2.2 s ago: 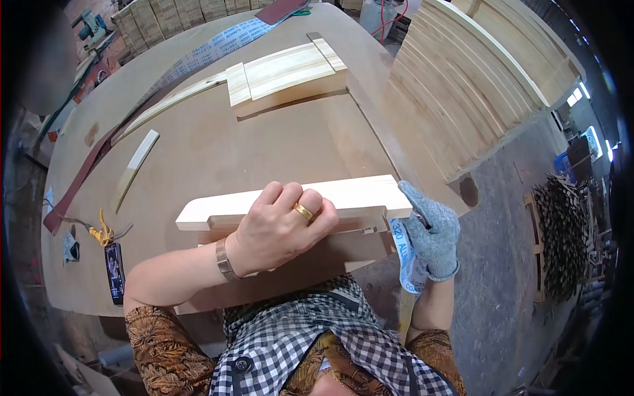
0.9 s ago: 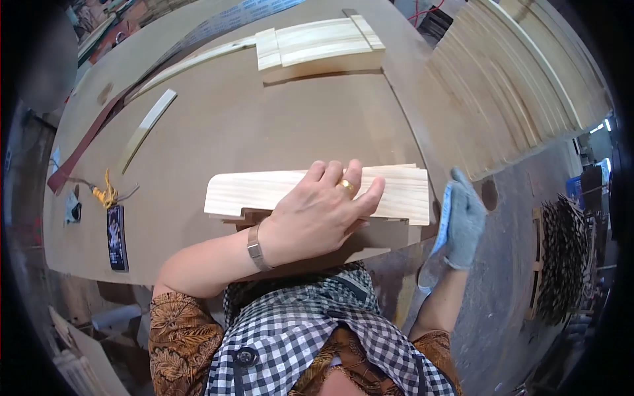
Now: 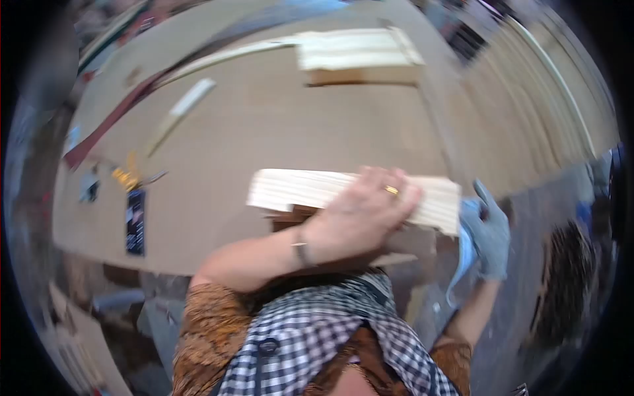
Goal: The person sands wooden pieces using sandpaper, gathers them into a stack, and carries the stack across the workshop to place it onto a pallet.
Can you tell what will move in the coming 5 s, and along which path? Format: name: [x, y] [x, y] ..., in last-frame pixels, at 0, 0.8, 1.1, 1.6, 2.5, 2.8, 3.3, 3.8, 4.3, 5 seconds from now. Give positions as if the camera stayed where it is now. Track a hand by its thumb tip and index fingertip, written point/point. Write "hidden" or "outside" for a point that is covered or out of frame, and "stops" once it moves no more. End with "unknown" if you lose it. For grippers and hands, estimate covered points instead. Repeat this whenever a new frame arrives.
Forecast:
sandpaper strip, maroon with blue printed back: [464, 252] [456, 266] [466, 257] [459, 247] [449, 277] [428, 279] [443, 267] [468, 272] [461, 267] [445, 290]
notched tapered wooden piece: [355, 198] [374, 201] [375, 201] [372, 201] [454, 184] stops
notched tapered wooden piece: [363, 69] [363, 69] [363, 69] [363, 69] [363, 69] [367, 69] [414, 80] [397, 199] [396, 191] [393, 192]
left hand: [397, 219]/[418, 190] [393, 219]/[422, 194] [394, 218]/[422, 193] [396, 238]/[427, 193] [403, 149]/[401, 106] [367, 78]/[368, 66] [406, 88]/[414, 83] [386, 203]/[408, 191] [409, 223]/[428, 168] [402, 225]/[427, 175]
right hand: [461, 211]/[477, 188] [451, 218]/[474, 185] [465, 215]/[481, 193] [478, 199]/[479, 186] [470, 229]/[466, 218] [447, 223]/[455, 212] [463, 226]/[459, 217] [489, 223]/[480, 206] [471, 214]/[477, 191] [450, 258]/[456, 238]

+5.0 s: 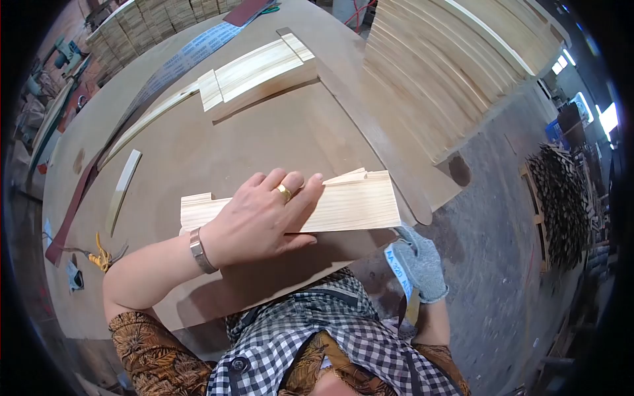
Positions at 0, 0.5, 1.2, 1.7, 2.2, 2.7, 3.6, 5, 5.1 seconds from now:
sandpaper strip, maroon with blue printed back: [402, 277] [397, 263] [406, 272] [410, 259] [410, 259] [407, 251] [411, 250] [279, 223] [283, 214]
notched tapered wooden piece: [295, 208] [292, 210] [269, 213] [267, 215] [264, 202] [263, 184] [259, 206] [281, 205] [282, 201]
left hand: [311, 237]/[316, 181] [316, 210]/[314, 178] [323, 234]/[306, 169] [320, 232]/[304, 183] [326, 217]/[293, 206] [333, 199]/[291, 192] [323, 220]/[286, 209] [364, 195]/[352, 167] [364, 192]/[353, 164]
right hand: [395, 245]/[398, 222] [399, 205]/[406, 177] [397, 240]/[404, 212] [408, 224]/[408, 202] [409, 225]/[412, 202] [408, 225]/[410, 202] [419, 230]/[421, 209] [167, 235]/[190, 212] [168, 217]/[189, 198]

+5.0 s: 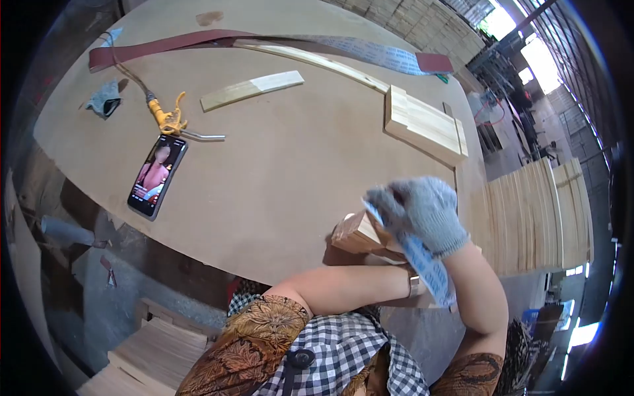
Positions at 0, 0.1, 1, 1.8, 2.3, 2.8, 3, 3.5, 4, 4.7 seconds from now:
sandpaper strip, maroon with blue printed back: [416, 252] [418, 248] [394, 263] [425, 320] [436, 332] [447, 344] [459, 317] [456, 156] [433, 178] [433, 178]
notched tapered wooden piece: [386, 233] [389, 231] [464, 253] [440, 245] [434, 237] [427, 227] [419, 237] [418, 252] [420, 256] hidden
stack of notched wooden pieces: hidden hidden hidden [427, 269] [427, 269] [427, 269] [427, 269] [427, 269] [427, 269] [406, 259]
left hand: [449, 270]/[457, 249] [451, 267]/[459, 248] [453, 264]/[458, 248] [453, 271]/[461, 235] unknown
right hand: [372, 200]/[393, 200] [375, 185]/[398, 188] [368, 206]/[379, 194] [487, 305]/[483, 296] unknown

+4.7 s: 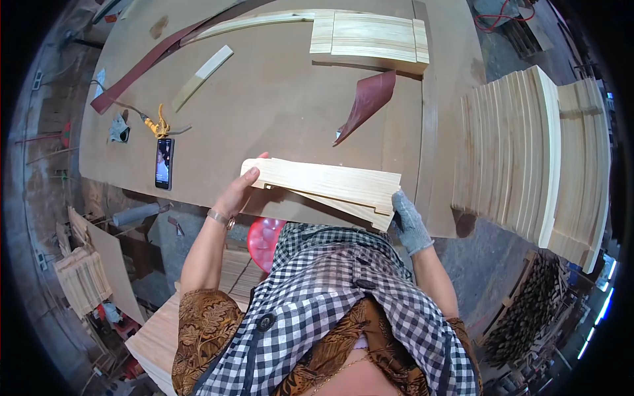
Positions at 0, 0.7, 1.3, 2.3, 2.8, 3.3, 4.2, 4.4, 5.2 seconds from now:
stack of notched wooden pieces: [322, 188] [327, 190] [340, 193] [345, 164] [346, 156] [361, 154] [371, 159] [363, 160] [350, 157]
left hand: [257, 166]/[270, 157] [253, 151]/[270, 158] [272, 146]/[289, 170] [268, 130]/[284, 140] [286, 118]/[295, 114] [398, 156]/[394, 143] [396, 169]/[388, 152] [393, 162]/[383, 151] [368, 137]/[346, 144]
right hand: [397, 192]/[385, 182] [400, 197]/[387, 193] [420, 192]/[398, 198] [417, 172]/[405, 168] [417, 166]/[409, 159] [368, 225]/[371, 210] [361, 182]/[365, 177] [353, 194]/[358, 190] [328, 180]/[328, 185]

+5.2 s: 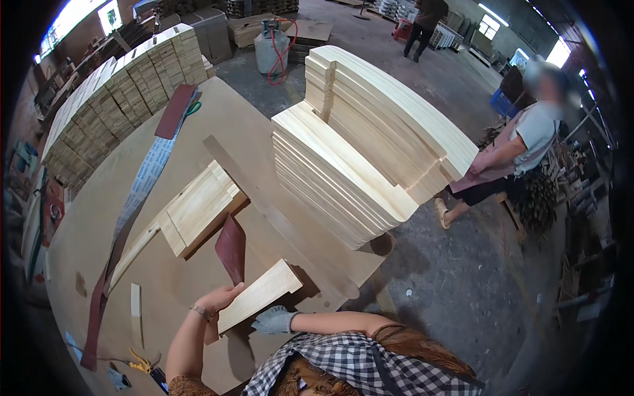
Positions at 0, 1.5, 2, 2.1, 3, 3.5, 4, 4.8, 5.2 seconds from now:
stack of notched wooden pieces: [256, 299] [249, 325] [281, 313] [281, 313] [284, 249] [342, 145] [347, 131] [344, 123] [342, 120]
left hand: [244, 284]/[244, 296] [242, 308]/[255, 310] [260, 312]/[273, 312] [257, 313]/[273, 312] [251, 282]/[288, 252] [318, 154]/[333, 127] [340, 130]/[345, 116] [323, 127]/[339, 120] [332, 126]/[325, 141]
right hand: [255, 326]/[262, 326] [274, 336]/[272, 330] [303, 338]/[294, 335] [305, 337]/[296, 334] [324, 281]/[319, 273] [416, 215]/[399, 168] [415, 185]/[412, 116] [428, 185]/[416, 127] [423, 186]/[412, 129]

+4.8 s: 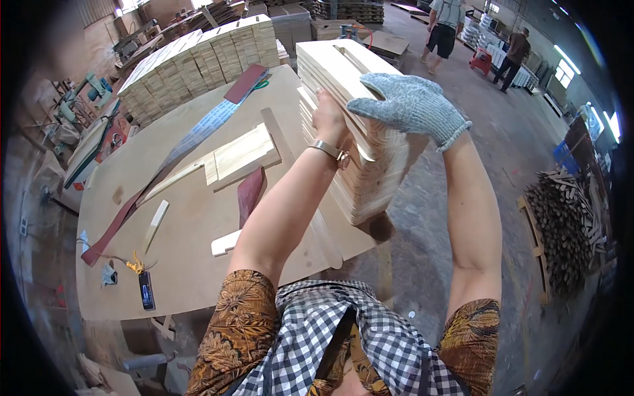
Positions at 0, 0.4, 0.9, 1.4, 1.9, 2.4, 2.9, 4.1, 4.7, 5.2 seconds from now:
stack of notched wooden pieces: [339, 91] [337, 88] [334, 95] [346, 95] [345, 109] [322, 129] [324, 133] [335, 123] [345, 113] [346, 104]
left hand: [319, 89]/[340, 91] [322, 87]/[326, 104] [310, 93]/[318, 91] [303, 82]/[301, 70] [277, 73]/[289, 75] [279, 66]/[310, 65] [279, 69]/[301, 75] [297, 85]/[307, 88] [320, 109]/[316, 110] [321, 120]/[318, 111]
right hand: [353, 111]/[370, 83] [353, 115]/[368, 85] [348, 117]/[361, 83] [376, 82]/[385, 66] [416, 77]/[394, 81] unknown

